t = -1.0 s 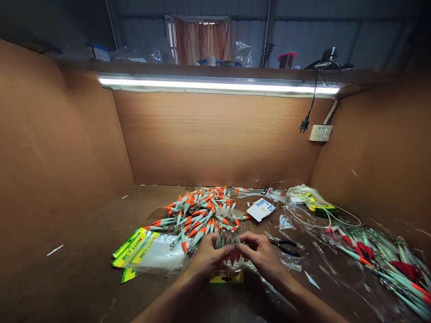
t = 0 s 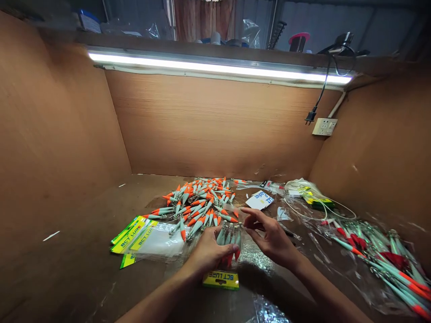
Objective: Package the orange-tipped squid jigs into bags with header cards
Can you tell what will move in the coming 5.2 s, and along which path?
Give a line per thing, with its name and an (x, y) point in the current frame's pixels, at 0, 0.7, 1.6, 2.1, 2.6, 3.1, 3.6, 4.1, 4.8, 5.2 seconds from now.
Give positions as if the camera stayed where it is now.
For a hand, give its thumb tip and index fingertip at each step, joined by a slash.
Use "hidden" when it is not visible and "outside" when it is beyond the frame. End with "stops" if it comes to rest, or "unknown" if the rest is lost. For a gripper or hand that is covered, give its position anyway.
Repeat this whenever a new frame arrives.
clear bag of squid jigs with yellow header card: (226, 252) (226, 255) (226, 255) (223, 262) (225, 261) (226, 263) (217, 260) (218, 263) (215, 267) (213, 266)
left hand: (240, 246)/(236, 243) (238, 249)/(237, 245) (238, 247)/(235, 243) (235, 252)/(233, 238) (231, 266)/(233, 236) (234, 281)/(237, 241) (239, 254)/(240, 251) (237, 255)/(240, 256) (211, 291)/(216, 254) (212, 288)/(219, 256)
right hand: (248, 229)/(241, 211) (243, 235)/(237, 221) (244, 231)/(239, 219) (245, 240)/(238, 232) (249, 249)/(244, 248) (247, 254)/(243, 253) (246, 259)/(242, 256) (246, 261)/(241, 259) (245, 267)/(242, 264) (240, 274)/(238, 269)

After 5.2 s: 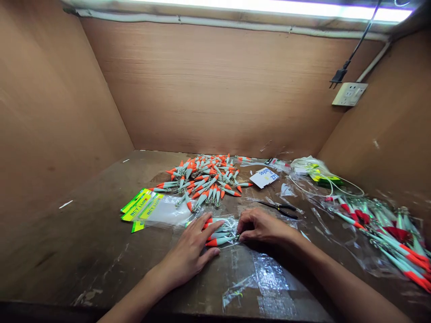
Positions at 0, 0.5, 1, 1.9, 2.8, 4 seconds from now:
clear bag of squid jigs with yellow header card: (215, 233) (216, 231) (209, 234) (217, 215) (222, 223) (223, 223)
left hand: (214, 250)/(221, 225) (224, 249)/(228, 220) (217, 236)/(213, 221) (224, 206)/(221, 192) (231, 219)/(227, 200) (234, 219)/(232, 200)
right hand: (241, 241)/(239, 236) (238, 242)/(239, 238) (235, 243)/(239, 238) (244, 209)/(240, 201) (245, 209)/(244, 211) (244, 209)/(243, 211)

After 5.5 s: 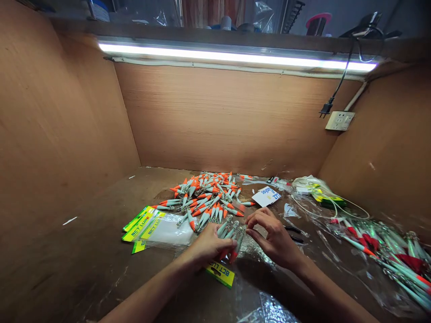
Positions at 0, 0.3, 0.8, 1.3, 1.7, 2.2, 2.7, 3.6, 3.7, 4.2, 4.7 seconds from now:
clear bag of squid jigs with yellow header card: (228, 249) (227, 250) (228, 255) (232, 253) (238, 257) (237, 262) (236, 265) (234, 266) (234, 268) (238, 262) (237, 253)
left hand: (237, 245)/(231, 252) (238, 241)/(230, 247) (239, 246)/(235, 247) (237, 241)/(236, 246) (243, 241)/(238, 241) (245, 245)/(240, 245) (242, 246)/(234, 245) (238, 245)/(234, 244) (238, 246)/(233, 245) (243, 254)/(244, 249) (244, 244)/(242, 236)
right hand: (249, 230)/(251, 233) (250, 232)/(251, 234) (254, 224)/(249, 212) (258, 221)/(254, 225) (255, 221)/(249, 221) (248, 227)/(244, 226) (246, 229)/(242, 229) (245, 232)/(240, 230) (244, 233)/(240, 232) (251, 222)/(246, 212) (251, 224)/(247, 221)

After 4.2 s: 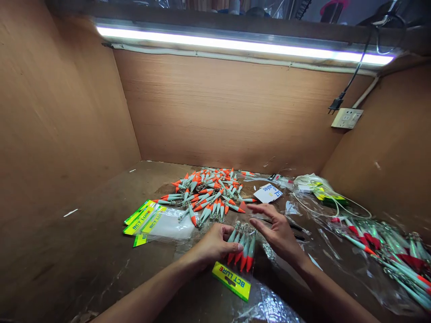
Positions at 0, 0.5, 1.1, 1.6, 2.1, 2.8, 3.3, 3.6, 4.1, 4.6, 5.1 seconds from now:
clear bag of squid jigs with yellow header card: (239, 257) (238, 249) (234, 254) (235, 260) (233, 255) (239, 250) (239, 239) (238, 237) (241, 240) (234, 237) (240, 250)
left hand: (244, 250)/(245, 245) (246, 240)/(244, 232) (244, 242)/(240, 240) (242, 248)/(234, 246) (241, 245)/(233, 242) (245, 242)/(243, 234) (244, 232)/(242, 226) (241, 227)/(239, 224) (240, 225)/(241, 225) (240, 228)/(238, 227) (247, 239)/(244, 240)
right hand: (253, 218)/(249, 208) (253, 221)/(249, 218) (252, 228)/(252, 232) (253, 231)/(255, 236) (252, 230)/(253, 235) (257, 215)/(255, 207) (248, 233)/(247, 233) (244, 231)/(242, 227) (242, 227)/(240, 227) (243, 226)/(238, 234) (252, 215)/(248, 219)

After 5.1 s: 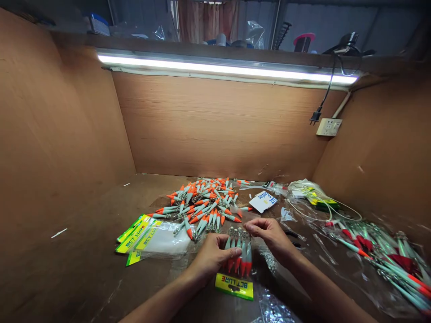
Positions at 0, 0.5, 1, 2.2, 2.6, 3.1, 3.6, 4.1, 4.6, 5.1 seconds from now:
clear bag of squid jigs with yellow header card: (237, 261) (233, 276) (231, 283) (228, 277) (229, 278) (230, 280) (232, 283) (233, 289) (232, 296) (230, 296)
left hand: (243, 249)/(242, 251) (232, 228)/(236, 231) (229, 233)/(233, 243) (227, 222)/(232, 220) (230, 225)/(235, 222) (230, 233)/(231, 243) (230, 239)/(229, 243) (232, 268)/(234, 247) (225, 282)/(235, 262) (227, 265)/(230, 251)
right hand: (248, 224)/(244, 228) (243, 231)/(239, 232) (230, 229)/(227, 234) (320, 181)/(307, 180) (257, 219)/(252, 219) (241, 235)/(244, 239) (239, 243)/(237, 243) (242, 255)/(232, 254) (246, 265)/(235, 271) (245, 257)/(239, 241)

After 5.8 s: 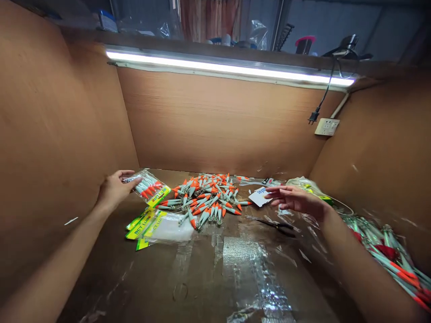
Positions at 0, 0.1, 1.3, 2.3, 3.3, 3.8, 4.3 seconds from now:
clear bag of squid jigs with yellow header card: (148, 188) (148, 197) (136, 197) stops
folded white card with blue lettering: (260, 196) (260, 196) (231, 247) (232, 248) (236, 244) (237, 247) (239, 254)
orange-tipped squid jig: (244, 203) (244, 203) (244, 203) (234, 247) (239, 244) (239, 249) (239, 257)
orange-tipped squid jig: hidden hidden hidden (233, 206) (251, 227) (239, 243) (238, 251)
left hand: (142, 179)/(134, 175) (143, 185)/(129, 176) (222, 260)/(223, 227) (217, 264)/(226, 224) (220, 261)/(227, 219) (219, 263)/(228, 218) (219, 272)/(229, 224)
right hand: (278, 189)/(273, 188) (269, 190)/(267, 187) (251, 207)/(250, 207) (229, 205)/(235, 212) (261, 226)/(262, 228) (243, 218)/(238, 220) (218, 195)/(216, 198)

